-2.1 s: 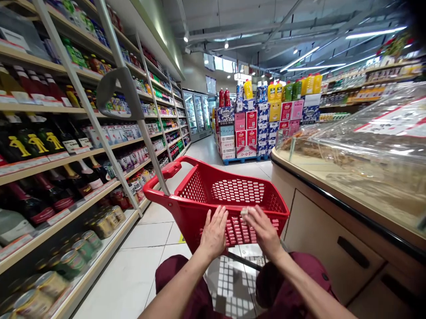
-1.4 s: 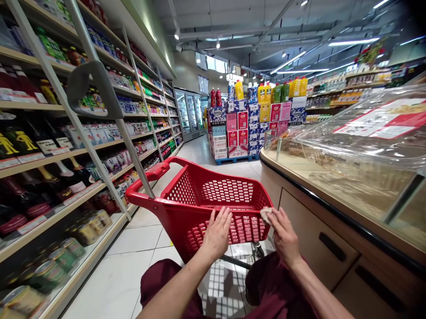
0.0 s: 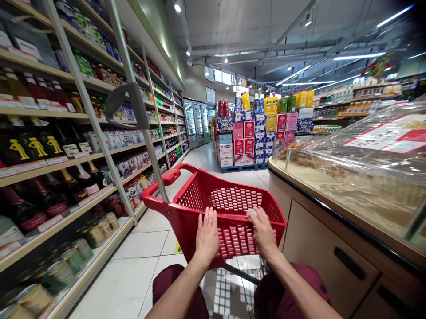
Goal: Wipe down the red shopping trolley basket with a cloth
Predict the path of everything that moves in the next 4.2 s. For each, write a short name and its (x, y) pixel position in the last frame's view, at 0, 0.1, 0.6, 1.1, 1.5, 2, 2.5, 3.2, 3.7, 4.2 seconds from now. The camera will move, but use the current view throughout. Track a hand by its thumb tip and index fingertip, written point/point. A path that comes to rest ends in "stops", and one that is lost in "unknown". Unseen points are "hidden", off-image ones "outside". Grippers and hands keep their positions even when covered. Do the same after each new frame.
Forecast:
stained whitish cloth: (253, 214) (246, 214) (266, 216) (254, 214) (229, 213) (206, 213) (166, 206) (155, 190) (152, 184) (178, 221)
left hand: (214, 231)/(216, 211) (214, 231)/(216, 212) (214, 232)/(216, 212) (214, 235)/(215, 215) (205, 233)/(207, 213) (190, 230)/(192, 209) (163, 226)/(162, 205) (150, 219)/(150, 198) (148, 221)/(146, 199) (154, 228)/(154, 207)
right hand: (265, 226)/(252, 212) (263, 226)/(249, 213) (262, 227)/(251, 212) (258, 224)/(246, 213) (238, 222)/(227, 213) (219, 225)/(208, 209) (174, 215)/(168, 204) (159, 194)/(143, 193) (156, 200)/(146, 196) (170, 236)/(159, 235)

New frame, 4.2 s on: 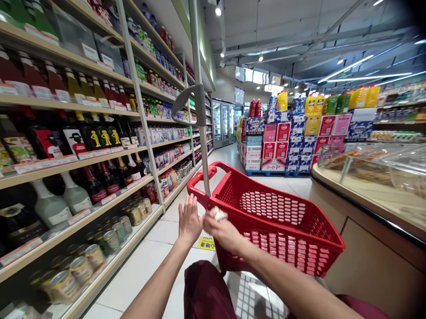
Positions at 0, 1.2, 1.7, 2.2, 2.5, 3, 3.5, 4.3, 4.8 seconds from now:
stained whitish cloth: (218, 214) (208, 218) (224, 225) (247, 208) (274, 225) (311, 244) (287, 226) (287, 213) (251, 132)
left hand: (196, 217)/(197, 197) (201, 219)/(199, 215) (207, 227)/(206, 213) (235, 240)/(239, 220) (256, 249)/(259, 229) (292, 259)/(301, 239) (250, 212)/(247, 215) (215, 208)/(213, 195) (236, 217)/(234, 203)
right hand: (211, 227)/(201, 224) (208, 231)/(203, 225) (225, 231)/(217, 224) (259, 239)/(248, 229) (287, 248)/(274, 238) (325, 265)/(310, 252) (303, 235)/(291, 219) (294, 224)/(283, 209) (250, 165)/(236, 154)

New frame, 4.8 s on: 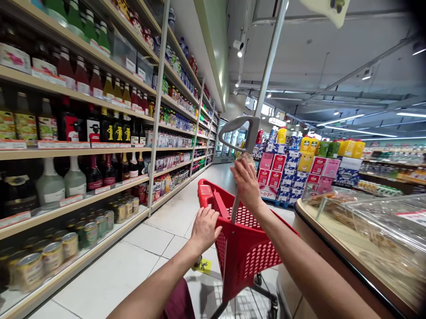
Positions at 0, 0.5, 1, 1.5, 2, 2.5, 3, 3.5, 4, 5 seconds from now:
red shopping trolley: (246, 235) (238, 235) (246, 230) (245, 224) (252, 230) (251, 227) (253, 230) (253, 229) (252, 229) (250, 233)
stained whitish cloth: (245, 160) (252, 217) (286, 225) (266, 208) (247, 202) (238, 204) (226, 202) (237, 204) (263, 216) (226, 207)
left hand: (220, 228)/(221, 216) (227, 212)/(228, 204) (236, 213)/(236, 206) (239, 215)/(241, 207) (239, 213)/(241, 204) (236, 208)/(240, 205) (235, 206)/(239, 205) (241, 208)/(246, 207) (255, 217)/(261, 215) (236, 209)/(240, 208)
right hand: (240, 186)/(231, 174) (264, 230)/(254, 214) (286, 234)/(274, 218) (274, 225)/(262, 210) (250, 219)/(245, 199) (276, 227)/(274, 212) (282, 230)/(278, 215) (288, 227)/(283, 216) stops

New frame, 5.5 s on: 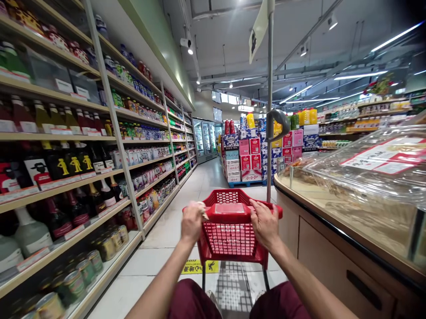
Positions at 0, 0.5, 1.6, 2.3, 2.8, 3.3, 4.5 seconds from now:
stained whitish cloth: (202, 211) (230, 214) (239, 206) (262, 204) (264, 201) (265, 189) hidden
left hand: (206, 212)/(209, 207) (225, 217)/(228, 210) (224, 220)/(221, 206) (224, 220)/(222, 206) unknown
right hand: (252, 212)/(247, 202) (246, 215)/(240, 203) (242, 217)/(236, 207) (272, 198)/(266, 198) (269, 200)/(262, 196) (270, 194)/(263, 190) (257, 229)/(250, 219)

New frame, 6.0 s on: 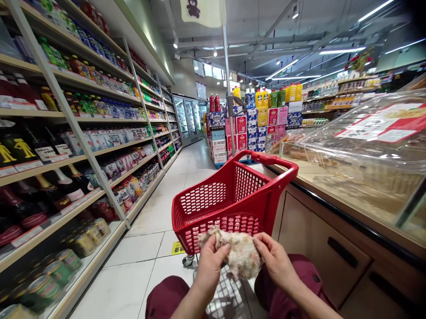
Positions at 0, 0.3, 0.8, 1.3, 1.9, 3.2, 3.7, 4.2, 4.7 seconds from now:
red shopping trolley: (226, 204) (226, 204) (226, 204) (226, 204) (229, 212) (231, 218) (231, 218) (230, 214) (232, 213)
stained whitish cloth: (238, 253) (241, 276) (241, 237) (252, 231) (295, 169) (213, 218) (199, 260) (204, 230) (225, 229)
left hand: (233, 244)/(230, 233) (241, 251)/(236, 241) (240, 240)/(237, 232) (237, 221)/(242, 223) (216, 229)/(216, 215) (169, 259)/(163, 238) (167, 273)/(162, 249) (191, 259)/(187, 237) (204, 254)/(206, 230)
right hand: (255, 240)/(253, 246) (246, 275)/(245, 271) (254, 242)/(237, 223) (263, 231)/(252, 224) (293, 187)/(279, 177) (214, 232)/(202, 225) (196, 268)/(186, 262) (214, 252)/(202, 245) (231, 248)/(219, 241)

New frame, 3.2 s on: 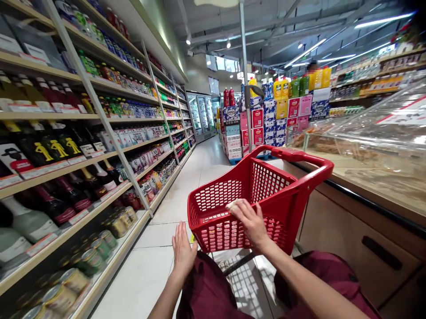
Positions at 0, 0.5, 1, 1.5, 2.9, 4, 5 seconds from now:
stained whitish cloth: (233, 206) (220, 243) (225, 216) (244, 217) (299, 183) (322, 185) (296, 196)
left hand: (193, 240)/(186, 221) (191, 251)/(186, 231) (213, 241)/(209, 221) (225, 237)/(226, 215) (270, 215)/(277, 196) (283, 213)/(293, 193) (263, 230)/(271, 211)
right hand: (233, 218)/(223, 211) (218, 249)/(208, 244) (234, 236)/(223, 229) (251, 233)/(239, 226) (303, 211)/(290, 201) (331, 197)/(318, 188) (302, 214)/(288, 204)

